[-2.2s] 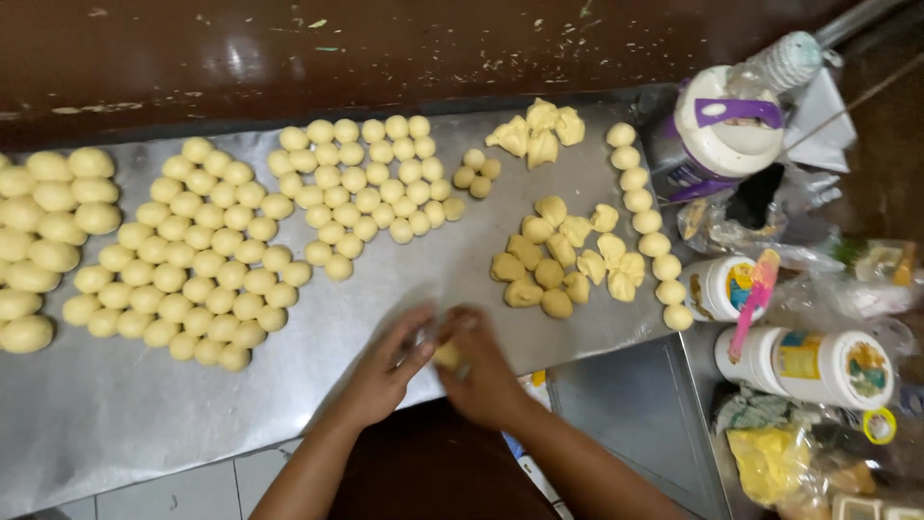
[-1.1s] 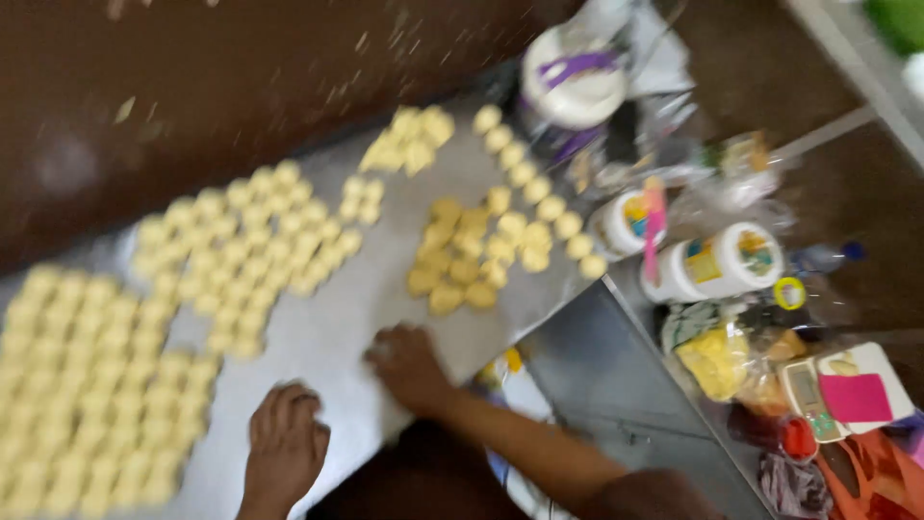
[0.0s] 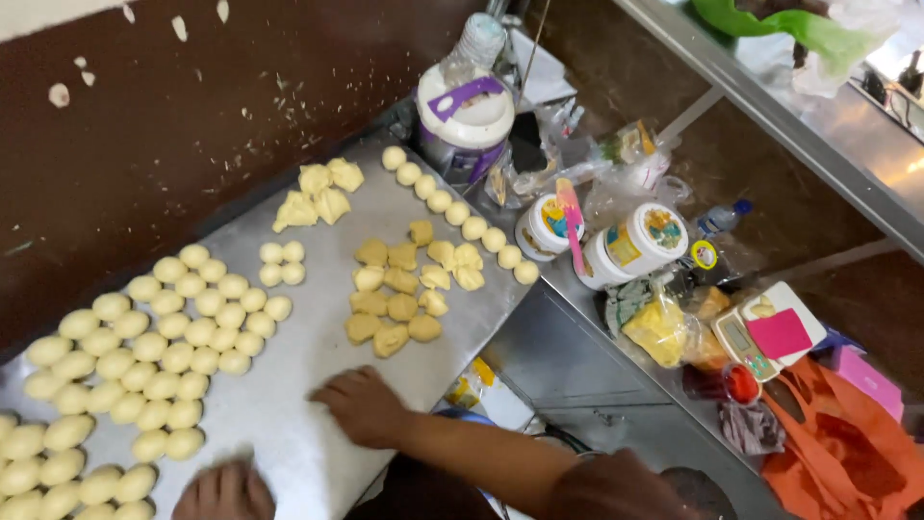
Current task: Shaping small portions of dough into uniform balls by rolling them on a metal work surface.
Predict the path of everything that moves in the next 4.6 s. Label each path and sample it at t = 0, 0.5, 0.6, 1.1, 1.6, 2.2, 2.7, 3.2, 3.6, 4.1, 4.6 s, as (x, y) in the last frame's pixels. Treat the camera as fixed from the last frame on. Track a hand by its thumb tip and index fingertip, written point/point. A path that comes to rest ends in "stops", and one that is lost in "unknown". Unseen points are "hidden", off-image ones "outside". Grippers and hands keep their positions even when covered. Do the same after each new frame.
small dough ball: hidden hidden hidden (355, 440) (284, 279) (238, 237) stops
small dough ball: hidden hidden hidden (323, 473) (292, 367) (256, 248) stops
yellow dough portion: (332, 205) (332, 205) (332, 205) (332, 205) (332, 205) (324, 206) (369, 282) (349, 499) (344, 493) hidden hidden
right hand: (334, 424)/(318, 409) (323, 474)/(325, 470) (352, 465)/(343, 454) (365, 455)/(346, 422) (303, 281)/(286, 268) (314, 216)/(315, 192) (364, 295)/(359, 274) (362, 490)/(353, 489) (330, 510)/(313, 491) (315, 448)/(311, 436) (338, 464)/(322, 454)

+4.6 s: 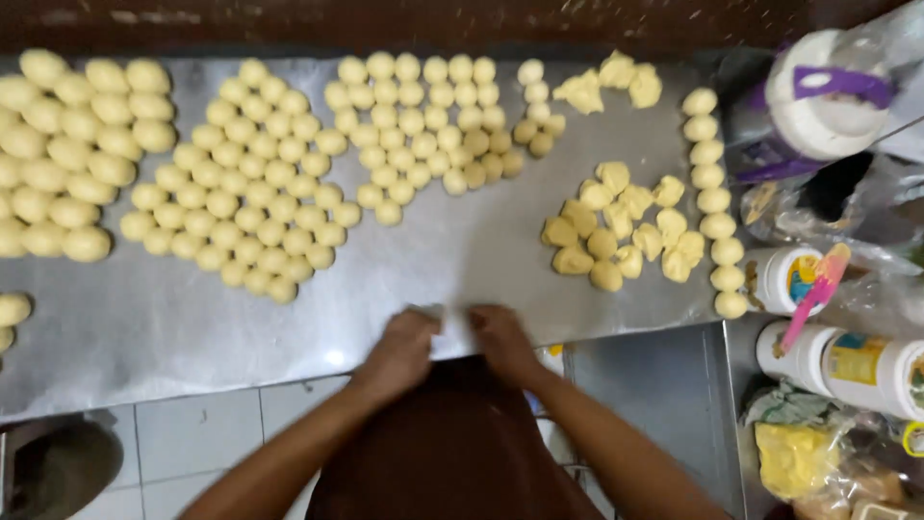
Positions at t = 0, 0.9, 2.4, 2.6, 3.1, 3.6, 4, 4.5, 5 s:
yellow dough portion: (580, 91) (580, 91) (583, 94) (547, 181) (479, 329) (503, 307) (500, 319) (496, 333) hidden
left hand: (430, 341)/(442, 325) (430, 284)/(438, 271) (413, 319)/(405, 289) (446, 295)/(415, 246) (468, 326)/(468, 321) (430, 324)/(446, 319) (432, 328)/(438, 293) (408, 338)/(416, 327) (415, 294)/(418, 281)
right hand: (473, 320)/(467, 303) (464, 296)/(466, 267) (596, 99)/(598, 87) (546, 185)/(561, 166) (487, 340)/(496, 322) (497, 318)/(489, 306) (464, 329)/(458, 308) (484, 329)/(484, 309) (472, 284)/(470, 272)

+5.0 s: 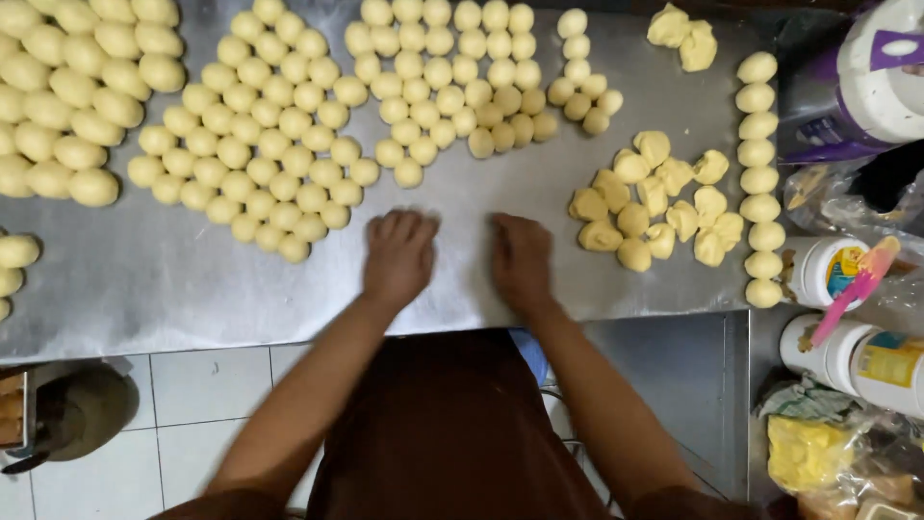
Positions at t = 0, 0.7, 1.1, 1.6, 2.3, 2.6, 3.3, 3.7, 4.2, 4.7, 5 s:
yellow dough portion: hidden hidden (502, 286) (624, 80) (599, 26) stops
yellow dough portion: (697, 46) (697, 46) (697, 46) (697, 46) (720, 49) (658, 215) (509, 283) (526, 293) hidden hidden hidden
small dough ball: hidden hidden hidden hidden hidden hidden (469, 277) (403, 295) hidden hidden hidden
left hand: (434, 257)/(438, 242) (438, 249)/(445, 238) (478, 297)/(486, 252) (446, 293)/(434, 254) (441, 289)/(435, 256) (494, 272)/(479, 233) (501, 273)/(491, 270) (426, 306)/(428, 302) (426, 287)/(425, 267) (462, 270)/(467, 263) (453, 253)/(457, 238)
right hand: (495, 249)/(493, 236) (486, 259)/(488, 230) (506, 309)/(524, 264) (621, 96)/(646, 69) (733, 60)/(759, 32) (653, 221)/(667, 181) (497, 292)/(501, 262) (523, 297)/(517, 276) (523, 276)/(523, 256) (483, 259)/(485, 240) (504, 248)/(497, 231)

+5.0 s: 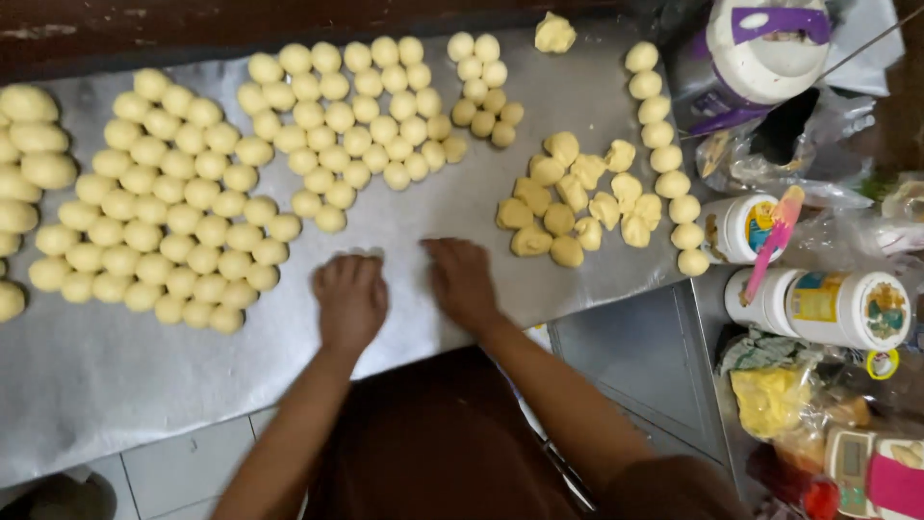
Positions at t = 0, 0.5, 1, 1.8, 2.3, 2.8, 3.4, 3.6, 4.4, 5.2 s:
yellow dough portion: hidden hidden (455, 308) (536, 82) (511, 86) stops
small dough ball: hidden hidden (382, 319) (555, 91) (528, 96) stops
yellow dough portion: (554, 33) (554, 33) (554, 33) (554, 33) (549, 24) (428, 321) (436, 317) (477, 305) hidden hidden
left hand: (384, 287)/(385, 272) (401, 325)/(406, 310) (389, 330)/(382, 292) (381, 334)/(373, 303) (378, 332)/(371, 306) (426, 320)/(434, 300) (420, 309)/(423, 299) (364, 330)/(373, 321) (376, 334)/(383, 317) (367, 306)/(368, 302)
right hand: (433, 272)/(423, 257) (421, 315)/(409, 300) (462, 333)/(478, 287) (536, 97)/(544, 79) (553, 35)/(554, 5) (432, 320)/(416, 309) (425, 316)/(417, 304) (466, 303)/(465, 290) (447, 305)/(441, 293) (447, 289)/(444, 273)

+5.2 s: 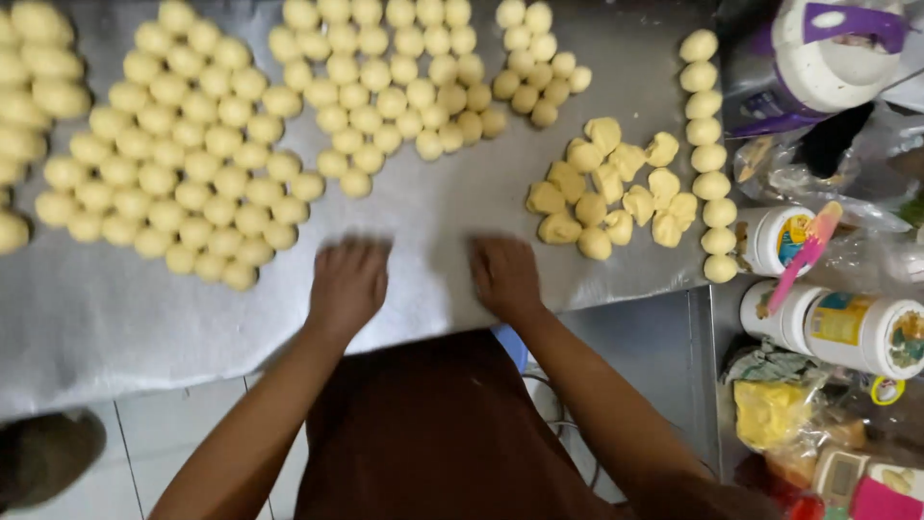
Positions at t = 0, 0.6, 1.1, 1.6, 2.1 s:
yellow dough portion: hidden (479, 286) (498, 264) outside outside
small dough ball: hidden hidden (483, 260) (534, 148) (586, 32)
left hand: (388, 272)/(389, 269) (409, 281)/(409, 243) (391, 318)/(370, 269) (388, 354)/(387, 320) (380, 346)/(378, 341)
right hand: (471, 267)/(471, 250) (481, 307)/(501, 263) (490, 263)/(480, 238) (577, 17)/(628, 1) (571, 240)/(586, 209)

